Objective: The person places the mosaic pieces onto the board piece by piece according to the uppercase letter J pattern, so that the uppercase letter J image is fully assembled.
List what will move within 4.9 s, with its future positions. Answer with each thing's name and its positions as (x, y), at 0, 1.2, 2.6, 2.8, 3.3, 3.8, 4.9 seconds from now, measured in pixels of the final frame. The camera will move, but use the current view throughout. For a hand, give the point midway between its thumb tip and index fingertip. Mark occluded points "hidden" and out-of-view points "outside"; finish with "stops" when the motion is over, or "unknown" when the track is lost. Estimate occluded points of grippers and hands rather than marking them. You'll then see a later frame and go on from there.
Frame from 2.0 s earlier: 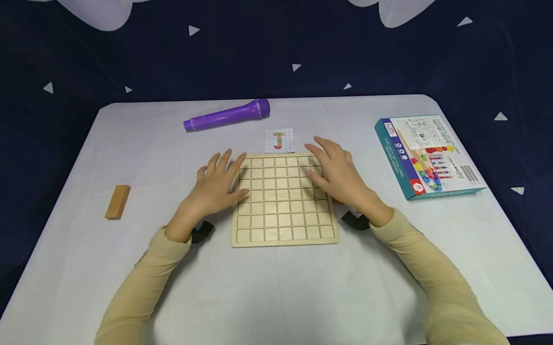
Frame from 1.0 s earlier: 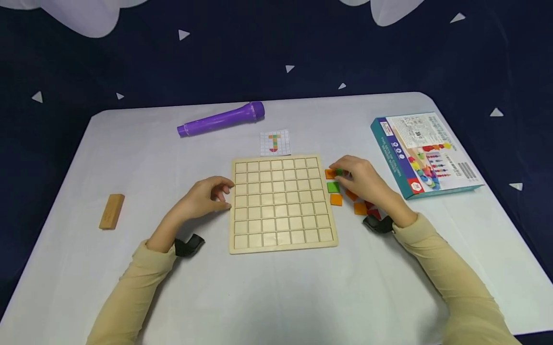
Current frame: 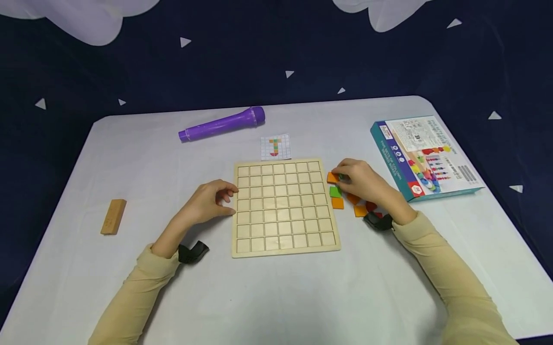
orange square tile: (333, 178) (294, 179) (268, 180) stops
right hand: (335, 178) (296, 179) (269, 181) (269, 181) (274, 178) (304, 173) (344, 169)

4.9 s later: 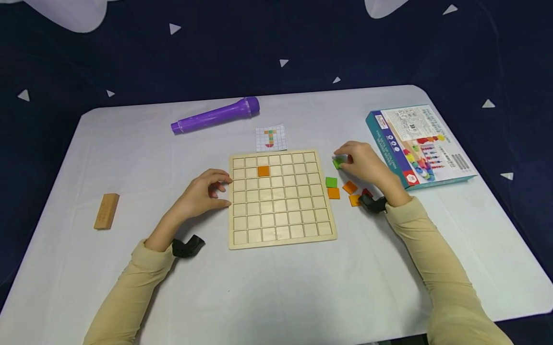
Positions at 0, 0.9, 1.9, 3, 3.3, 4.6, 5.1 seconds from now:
green square tile: (339, 163) (340, 163) (307, 161) (280, 169) (277, 169) stops
right hand: (339, 160) (340, 165) (307, 161) (281, 171) (277, 172) (294, 170) (315, 174)

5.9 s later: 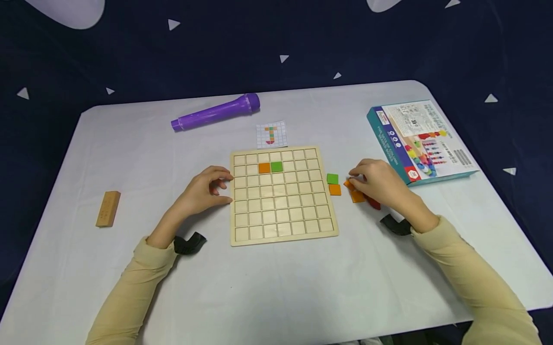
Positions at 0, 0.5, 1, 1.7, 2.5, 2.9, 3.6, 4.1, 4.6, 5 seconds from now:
orange square tile: (349, 183) (350, 183) (348, 183) (340, 176) (305, 165) (296, 164) (290, 165) stops
right hand: (351, 178) (356, 184) (352, 186) (343, 178) (308, 167) (299, 167) (292, 168) (288, 168) (296, 165) (309, 169)

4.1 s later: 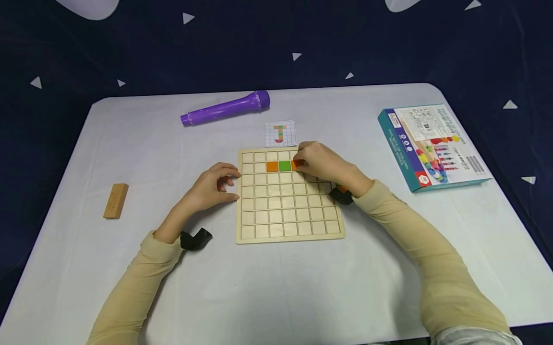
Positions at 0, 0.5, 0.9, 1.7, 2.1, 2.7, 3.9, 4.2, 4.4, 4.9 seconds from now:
orange square tile: (342, 191) (342, 191) (342, 191) (342, 191) (342, 191) (343, 192) (324, 181) (312, 178) (306, 179) (292, 177)
right hand: (296, 168) (304, 166) (317, 169) (341, 180) (345, 190) (344, 193) (325, 183) (314, 182) (308, 181) (295, 180)

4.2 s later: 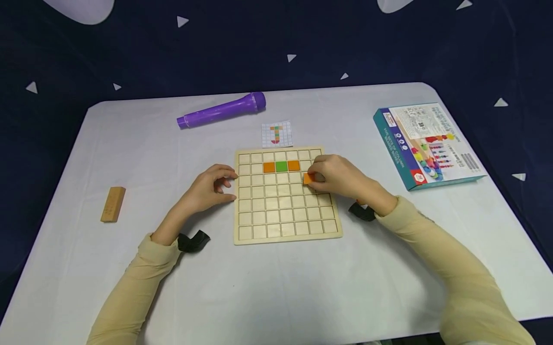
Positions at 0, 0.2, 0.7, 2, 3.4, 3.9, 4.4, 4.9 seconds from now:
orange square tile: (308, 178) (303, 179) (289, 178) (282, 178) stops
green square tile: hidden hidden hidden hidden (336, 176) (336, 176) (336, 175) (319, 178)
right hand: (310, 182) (305, 181) (292, 180) (297, 175) (334, 177) (338, 179) (337, 177) (320, 180)

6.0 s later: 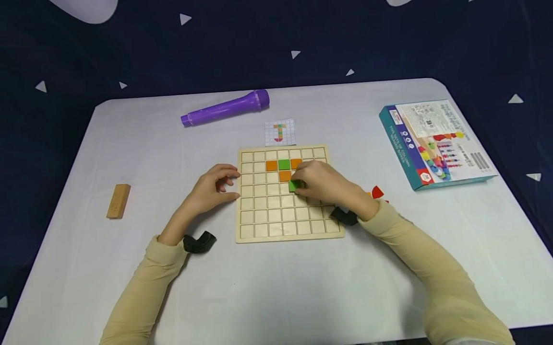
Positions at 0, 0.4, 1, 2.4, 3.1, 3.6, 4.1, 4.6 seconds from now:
orange square tile: (366, 199) (366, 199) (366, 199) (366, 199) (364, 198) (365, 199) (356, 195) (334, 194)
right hand: (297, 189) (291, 191) (287, 191) (351, 186) (365, 197) (365, 201) (358, 196) (335, 194)

